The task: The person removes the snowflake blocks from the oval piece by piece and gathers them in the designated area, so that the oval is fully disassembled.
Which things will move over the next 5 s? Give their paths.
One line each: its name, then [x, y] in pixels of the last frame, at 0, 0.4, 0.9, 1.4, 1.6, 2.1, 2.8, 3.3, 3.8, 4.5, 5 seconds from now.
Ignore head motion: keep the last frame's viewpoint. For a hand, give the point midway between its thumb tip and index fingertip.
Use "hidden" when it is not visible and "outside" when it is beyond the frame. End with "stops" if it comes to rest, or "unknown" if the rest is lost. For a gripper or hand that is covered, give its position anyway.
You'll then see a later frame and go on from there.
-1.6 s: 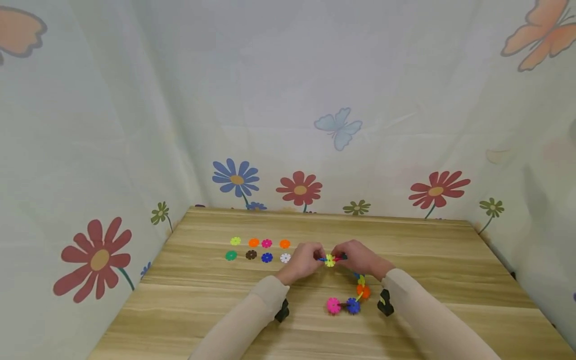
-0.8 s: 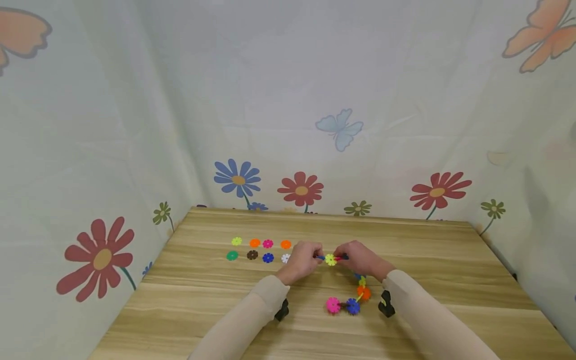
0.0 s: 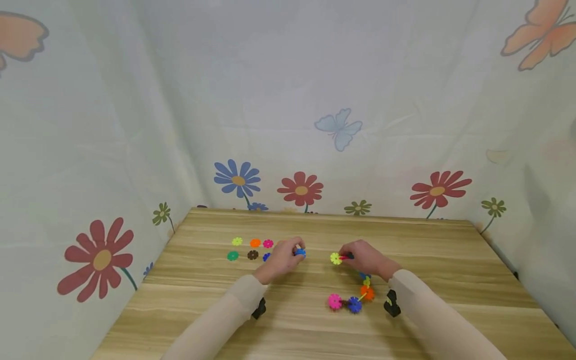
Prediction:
neon yellow snowflake block: [336, 259] [335, 258] [333, 258] [332, 258] [332, 259] [332, 259] [328, 259] [329, 259] [328, 260] [323, 258] [316, 256]
left hand: [299, 251] [293, 253] [302, 258] [302, 257] [304, 255] [305, 246] [312, 249] [323, 255] [323, 255] [320, 255] [313, 252]

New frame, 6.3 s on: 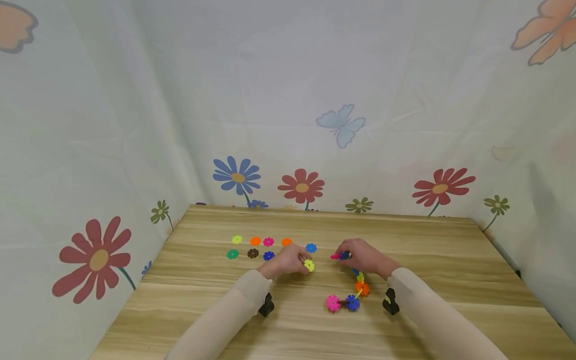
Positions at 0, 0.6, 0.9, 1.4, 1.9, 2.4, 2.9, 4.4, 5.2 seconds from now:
light blue snowflake block: [344, 256] [344, 256] [343, 256] [343, 255] [342, 255] [341, 255] [339, 255] [332, 255] [333, 255]
left hand: [305, 263] [307, 270] [307, 266] [308, 263] [307, 262] [310, 256] [320, 255] stops

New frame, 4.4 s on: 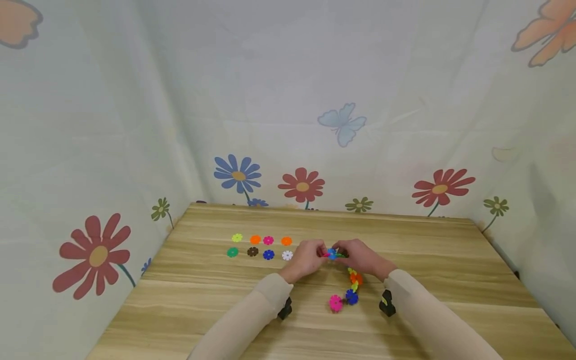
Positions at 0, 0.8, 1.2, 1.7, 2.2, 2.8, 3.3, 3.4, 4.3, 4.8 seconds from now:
pink snowflake block: [325, 255] [327, 254] [326, 253] [312, 251] [272, 260] [242, 268] [235, 269] stops
left hand: [320, 255] [321, 254] [319, 253] [309, 252] [270, 260] [240, 268] [232, 268] [231, 268] [258, 258] [295, 256]

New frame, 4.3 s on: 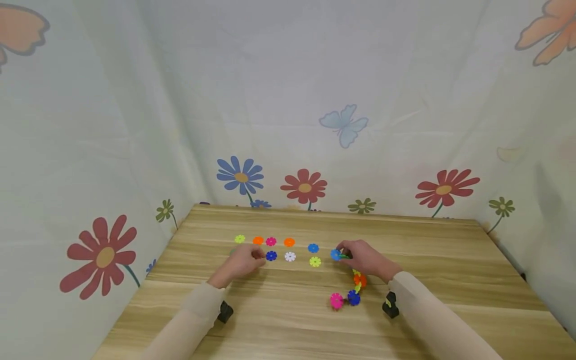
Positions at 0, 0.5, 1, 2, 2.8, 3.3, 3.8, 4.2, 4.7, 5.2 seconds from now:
light blue snowflake block: [336, 255] [333, 257] [330, 258] [326, 256] [324, 255] [316, 255] [295, 253] [284, 258] [266, 270] [257, 272]
left hand: [260, 258] [297, 257] [320, 256] [321, 252] [319, 252] [311, 253] [294, 251] [280, 257] [264, 270] [255, 271]

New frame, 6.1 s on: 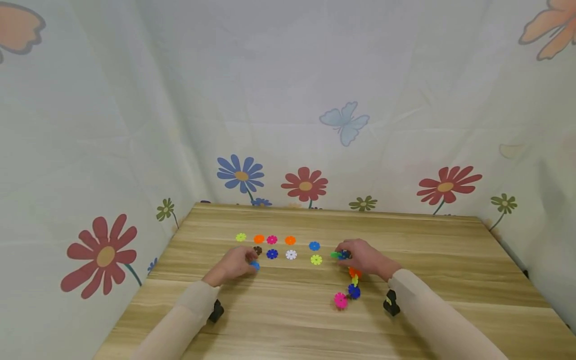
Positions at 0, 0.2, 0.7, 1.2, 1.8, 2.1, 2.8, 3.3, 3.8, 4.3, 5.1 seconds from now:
green snowflake block: [336, 255] [335, 255] [333, 256] [331, 256] [329, 257] [328, 255] [325, 256] stops
left hand: [254, 262] [263, 259] [288, 258] [309, 256] [320, 256] stops

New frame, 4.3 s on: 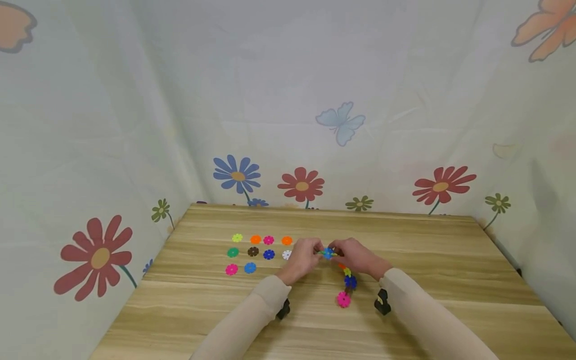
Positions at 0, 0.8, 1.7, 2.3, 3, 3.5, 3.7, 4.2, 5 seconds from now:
green snowflake block: [321, 253] [319, 253] [304, 255] [280, 251] [271, 267] [270, 269] [269, 267] [268, 264] hidden
left hand: [317, 252] [316, 252] [302, 255] [278, 253] [269, 267] [268, 268] [267, 266] [270, 263] [303, 252]

